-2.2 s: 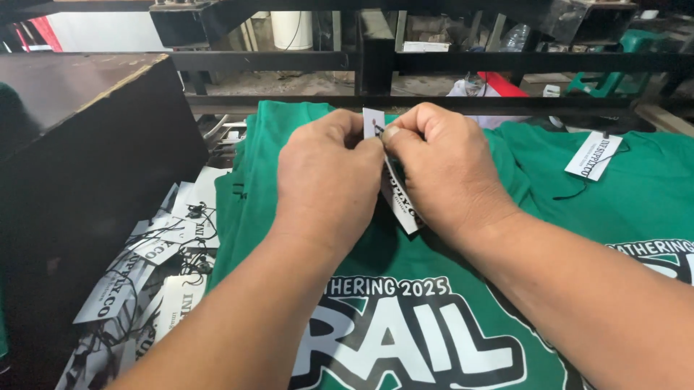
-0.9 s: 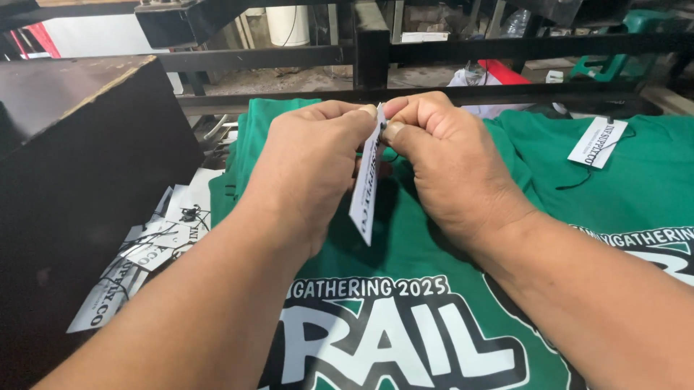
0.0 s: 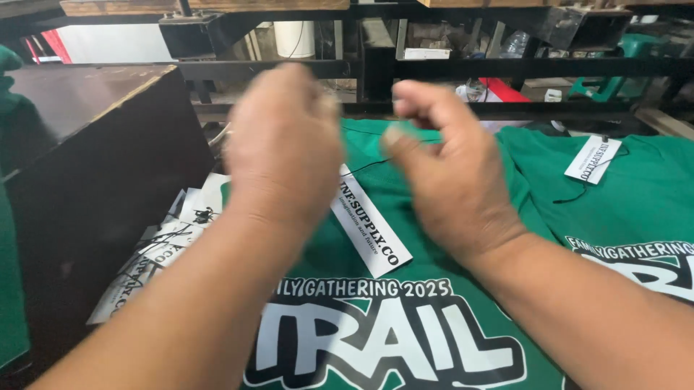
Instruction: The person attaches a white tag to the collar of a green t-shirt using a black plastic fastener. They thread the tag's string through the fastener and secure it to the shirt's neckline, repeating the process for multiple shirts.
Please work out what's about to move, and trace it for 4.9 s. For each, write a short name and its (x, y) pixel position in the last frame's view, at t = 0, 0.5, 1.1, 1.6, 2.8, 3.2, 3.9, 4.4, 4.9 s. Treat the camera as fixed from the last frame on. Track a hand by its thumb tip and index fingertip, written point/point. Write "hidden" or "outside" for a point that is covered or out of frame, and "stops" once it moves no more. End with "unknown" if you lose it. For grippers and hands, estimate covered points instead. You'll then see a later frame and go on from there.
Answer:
white paper hang tag: (367, 222) (367, 222) (367, 222) (367, 222) hidden (271, 153) (277, 150) stops
black string fastener: (369, 165) (381, 165) (394, 165) (384, 149) (426, 135) (411, 149) (405, 151) (400, 152) (398, 150)
left hand: (316, 101)/(309, 113) (377, 126)/(379, 149) (336, 162)/(342, 120) (368, 161)/(379, 133) (338, 121)/(350, 111) (365, 163)/(359, 164) (400, 165)/(425, 116) (381, 156)/(388, 159) (388, 156)/(385, 163)
right hand: (402, 126)/(393, 99) (396, 135)/(400, 159) (431, 147)/(422, 134) (406, 144)/(404, 145) (460, 127)/(458, 136) (452, 131)/(450, 137) (431, 142)/(417, 144) (410, 144)/(411, 154) (407, 142)/(410, 157)

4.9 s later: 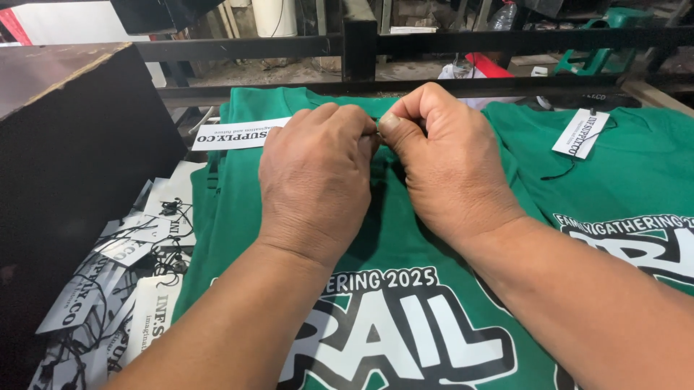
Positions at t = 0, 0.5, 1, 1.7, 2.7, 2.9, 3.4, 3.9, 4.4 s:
left hand: (366, 135)/(363, 143) (360, 129)/(358, 146) (366, 132)/(359, 151) (350, 132)/(352, 154) stops

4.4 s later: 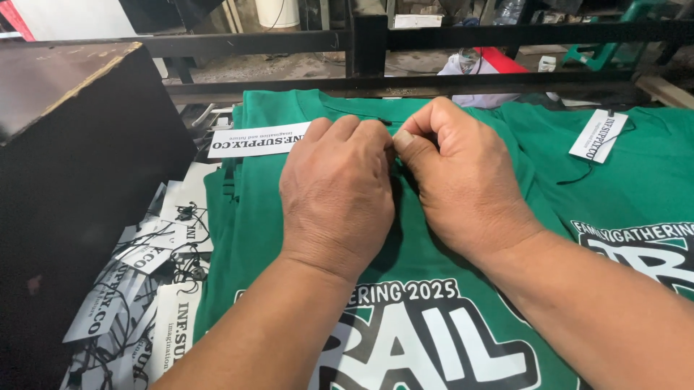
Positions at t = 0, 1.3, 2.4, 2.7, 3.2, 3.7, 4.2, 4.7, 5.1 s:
black string fastener: (393, 143) (392, 141) (394, 138) (394, 137) (383, 126) (377, 123) (373, 121) (374, 117) (373, 111)
left hand: (371, 145)/(374, 165) (370, 143)/(373, 165) (380, 142)/(376, 159) (380, 140)/(375, 159) (364, 124)/(361, 145) (336, 125)/(356, 126) (360, 113)/(357, 124) (359, 112)/(359, 125) (355, 109)/(359, 119)
right hand: (405, 137)/(408, 153) (404, 135)/(407, 151) (402, 130)/(405, 151) (404, 128)/(406, 143) (402, 142)/(385, 135) (397, 134)/(391, 133) (396, 135)/(393, 124) stops

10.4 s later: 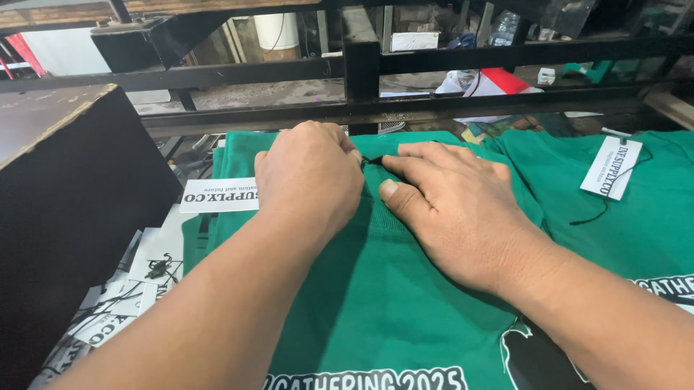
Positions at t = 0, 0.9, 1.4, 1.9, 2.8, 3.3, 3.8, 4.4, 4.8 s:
black string fastener: (365, 160) (365, 159) (371, 153) (371, 154) (369, 150) (369, 148) (363, 134) (362, 140) (361, 144)
left hand: (341, 158)/(354, 172) (343, 160)/(355, 171) (349, 159)/(366, 172) (347, 153)/(363, 175) (352, 151)/(367, 168) (350, 149)/(364, 164) (342, 141)/(354, 144) (328, 157)/(331, 166) (344, 145)/(353, 151)
right hand: (388, 181)/(383, 164) (384, 165)/(376, 161) (383, 146)/(383, 151) (383, 157)/(383, 156) (373, 145)/(370, 148) (384, 160)/(384, 159) (388, 150)/(385, 156) (392, 151)/(387, 163) (392, 152)/(389, 162)

